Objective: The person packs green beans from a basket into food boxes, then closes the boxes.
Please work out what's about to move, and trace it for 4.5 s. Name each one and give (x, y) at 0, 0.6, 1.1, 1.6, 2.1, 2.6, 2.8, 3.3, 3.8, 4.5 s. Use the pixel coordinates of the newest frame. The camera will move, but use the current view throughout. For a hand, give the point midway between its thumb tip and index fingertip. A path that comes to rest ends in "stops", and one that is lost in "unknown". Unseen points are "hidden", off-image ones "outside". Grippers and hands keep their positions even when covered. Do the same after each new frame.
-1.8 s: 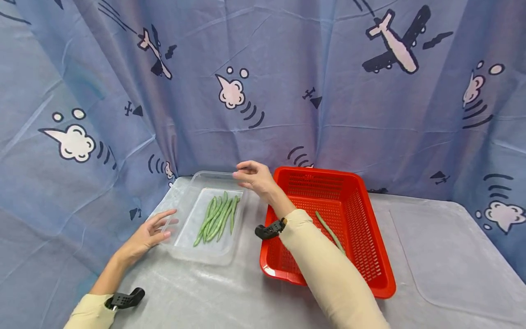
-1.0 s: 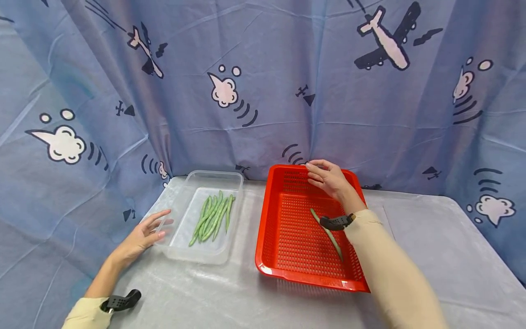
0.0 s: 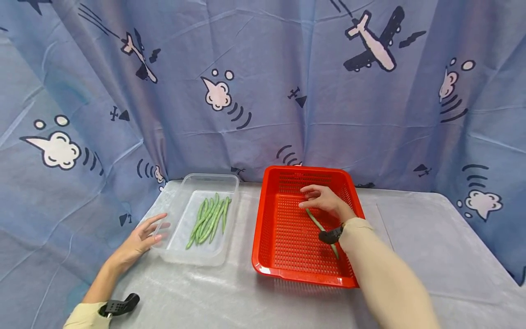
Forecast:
green bean: (323, 230) (323, 230) (325, 230) (319, 224) (316, 221) (315, 218) (313, 215) (306, 203) (289, 187) (259, 174)
right hand: (310, 198) (314, 209) (312, 209) (308, 202) (306, 199) (310, 197) (309, 194) (311, 177) (303, 162) (271, 149)

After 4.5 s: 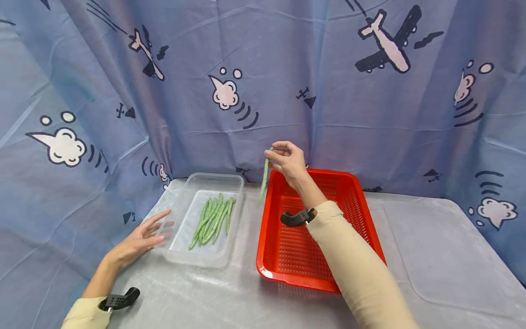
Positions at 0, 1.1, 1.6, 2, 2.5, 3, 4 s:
green bean: (265, 175) (220, 210) hidden hidden hidden hidden hidden
left hand: (177, 224) (177, 223) (177, 223) (178, 222) (190, 207) (291, 214) (397, 234)
right hand: (279, 150) (227, 180) (276, 159) (317, 158) (359, 166) (406, 190) (453, 234)

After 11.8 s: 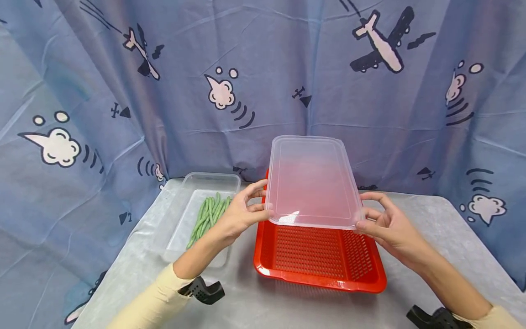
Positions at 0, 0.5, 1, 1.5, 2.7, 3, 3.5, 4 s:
translucent plastic lid: (311, 180) (281, 185) (268, 172) (261, 170) (252, 166) (251, 165) (252, 168) (241, 174)
left hand: (280, 196) (249, 203) (239, 208) (240, 205) (230, 204) (222, 200) (220, 200) (203, 192)
right hand: (366, 209) (326, 209) (303, 204) (293, 201) (284, 200) (288, 201) (286, 192) (282, 188)

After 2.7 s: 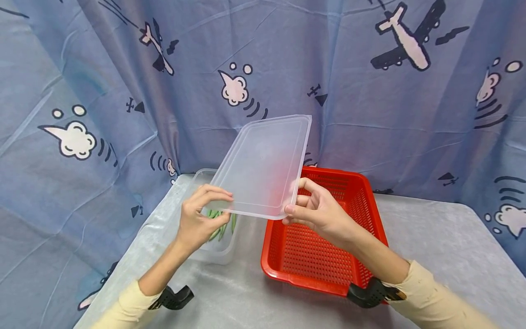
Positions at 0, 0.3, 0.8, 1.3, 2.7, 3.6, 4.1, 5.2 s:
translucent plastic lid: (264, 165) (263, 164) (264, 168) (252, 174) (250, 175) (231, 165) (221, 163) (212, 172)
left hand: (240, 204) (233, 199) (230, 199) (214, 191) (209, 195) (194, 193) (186, 190) (169, 179)
right hand: (296, 203) (300, 204) (299, 194) (294, 190) (321, 152) (301, 143) (288, 150) (275, 155)

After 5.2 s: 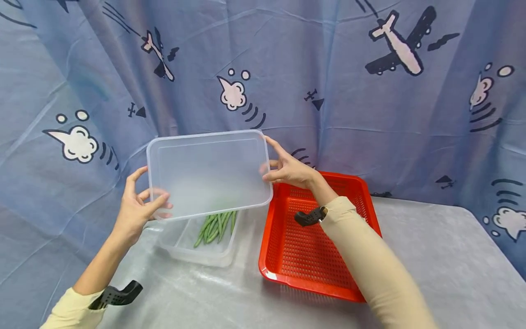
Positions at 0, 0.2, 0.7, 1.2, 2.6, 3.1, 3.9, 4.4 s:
translucent plastic lid: (210, 175) (209, 180) (208, 183) (202, 181) (205, 205) (205, 207) (201, 208) (200, 206)
left hand: (168, 181) (167, 184) (168, 193) (164, 195) (164, 212) (167, 217) stops
right hand: (273, 158) (269, 160) (267, 164) (266, 171) (264, 177) (259, 178) (252, 176) (249, 172)

